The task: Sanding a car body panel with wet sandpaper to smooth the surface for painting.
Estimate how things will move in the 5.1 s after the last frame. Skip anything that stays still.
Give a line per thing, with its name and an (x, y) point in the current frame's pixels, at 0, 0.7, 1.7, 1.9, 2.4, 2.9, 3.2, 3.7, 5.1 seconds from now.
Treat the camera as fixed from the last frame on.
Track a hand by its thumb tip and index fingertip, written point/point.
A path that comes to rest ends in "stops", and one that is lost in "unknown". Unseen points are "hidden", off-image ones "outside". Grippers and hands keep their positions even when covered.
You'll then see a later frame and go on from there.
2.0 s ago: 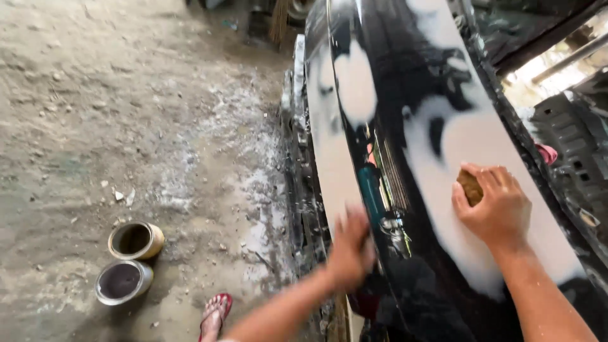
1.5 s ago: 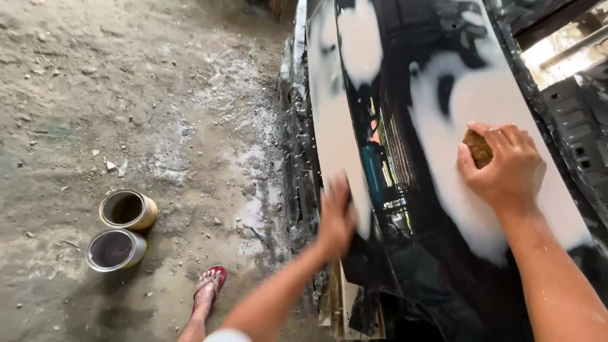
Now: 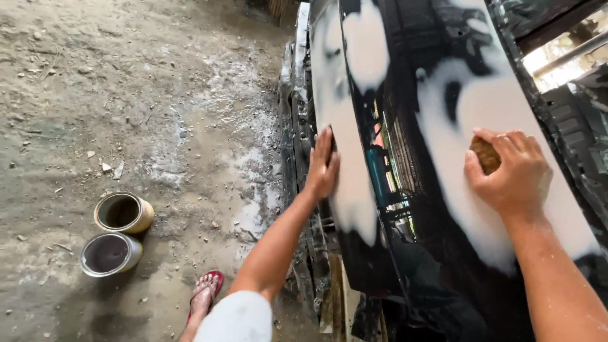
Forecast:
yellow-brown sponge: (485, 154) (486, 150) (481, 151) (482, 154) (480, 153) (482, 153) (484, 156) (484, 161) (453, 31)
dark sandpaper piece: (332, 141) hidden hidden (346, 119) (338, 135) hidden hidden hidden (357, 185)
left hand: (339, 163)/(331, 139) (364, 269)/(350, 237) (363, 209)/(367, 173) (358, 138)/(344, 112) (350, 153)/(337, 126) (340, 190)/(323, 167) (322, 144)/(316, 139) (326, 72)/(316, 57) (361, 200)/(362, 169)
right hand: (474, 152)/(477, 130) (473, 153)/(477, 132) (470, 152)/(474, 131) (472, 155)/(474, 133) (472, 152)/(473, 131) (472, 149)/(475, 129) (474, 150)/(477, 130) (474, 154)/(477, 137) (443, 33)/(446, 19)

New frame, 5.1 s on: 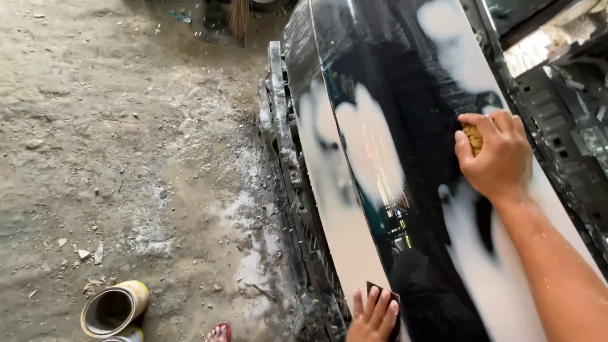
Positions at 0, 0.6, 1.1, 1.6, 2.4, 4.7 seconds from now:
left hand: (393, 318)/(386, 278) (360, 216)/(351, 181) (345, 147)/(335, 114) (323, 110)/(311, 87) (340, 191)/(324, 163) (309, 22)/(305, 4)

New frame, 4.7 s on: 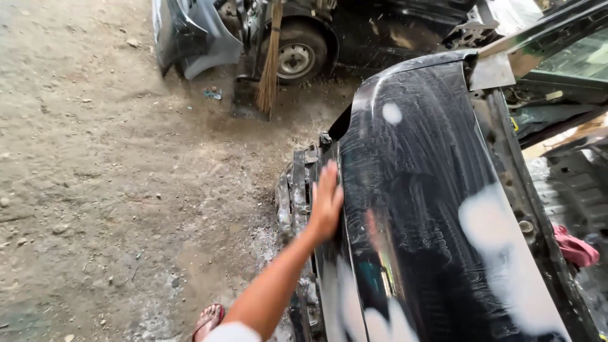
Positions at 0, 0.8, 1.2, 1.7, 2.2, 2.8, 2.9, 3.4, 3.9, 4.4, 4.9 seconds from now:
left hand: (340, 195)/(335, 171) (337, 166)/(331, 145) (336, 168)/(331, 145) (342, 233)/(336, 201) (348, 261)/(342, 228) (349, 296)/(342, 258) (340, 228)/(334, 198) (337, 220)/(332, 192) (338, 219)/(333, 191) (335, 219)/(328, 192) (343, 260)/(335, 228)

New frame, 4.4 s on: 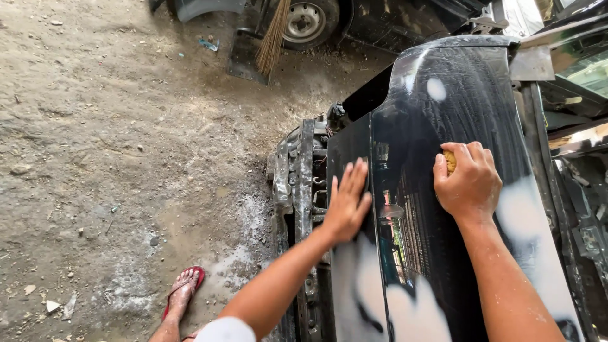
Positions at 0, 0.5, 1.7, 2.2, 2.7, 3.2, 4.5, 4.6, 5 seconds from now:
left hand: (370, 195)/(364, 165) (379, 238)/(371, 204) (380, 140)/(365, 114) (381, 215)/(367, 175) (378, 163)/(364, 134) (383, 215)/(367, 177) (357, 256)/(342, 221) (388, 236)/(370, 192) (429, 196)/(423, 151)
right hand: (443, 159)/(446, 150) (437, 159)/(441, 150) (441, 166)/(445, 162) (440, 165)/(444, 160) (443, 164)/(446, 162) (442, 163)/(445, 163) (437, 164)/(441, 159) stops

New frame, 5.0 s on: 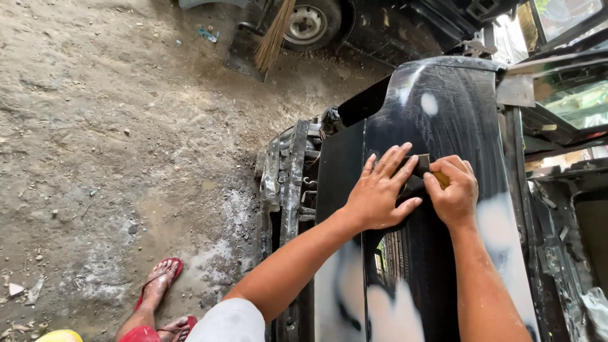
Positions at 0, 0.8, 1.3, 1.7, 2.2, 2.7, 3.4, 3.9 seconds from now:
yellow-brown sponge: (441, 178) (440, 173) (390, 109) (347, 54) (454, 31) (485, 83) (448, 212) (454, 198)
dark sandpaper piece: (419, 166) (359, 163) (372, 132) (362, 100) (469, 215) (454, 220) hidden hidden
left hand: (419, 202)/(417, 159) (347, 158)/(344, 149) (354, 116)/(360, 123) (359, 76)/(353, 82) (437, 41)/(471, 35) (470, 80)/(499, 88) (446, 209)/(455, 212) (451, 206)/(457, 204)
right hand: (428, 174)/(431, 170) (430, 166)/(428, 160) (393, 138)/(383, 114) (365, 95)/(371, 99) (453, 216)/(475, 215) (424, 188)/(441, 210) (404, 135)/(411, 162) (406, 156)/(409, 187)

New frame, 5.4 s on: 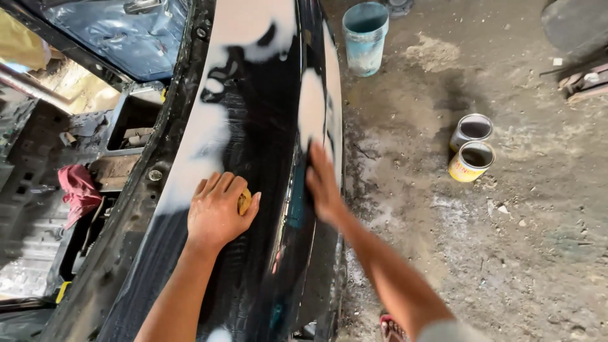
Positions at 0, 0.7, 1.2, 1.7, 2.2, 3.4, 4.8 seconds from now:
yellow-brown sponge: (244, 201) (242, 204) (244, 197) (274, 160) (275, 157) (280, 152) (279, 153)
left hand: (256, 193)/(241, 194) (257, 195)/(242, 193) (258, 181)/(239, 195) (285, 147)/(268, 156) (282, 146)/(269, 151) (286, 142)/(274, 147) (287, 143)/(274, 151)
right hand: (307, 184)/(312, 153) (311, 224)/(316, 193) (315, 246)/(322, 211) (314, 248)/(318, 212) (312, 265)/(312, 235) (328, 178)/(334, 161) (327, 208)/(325, 182)

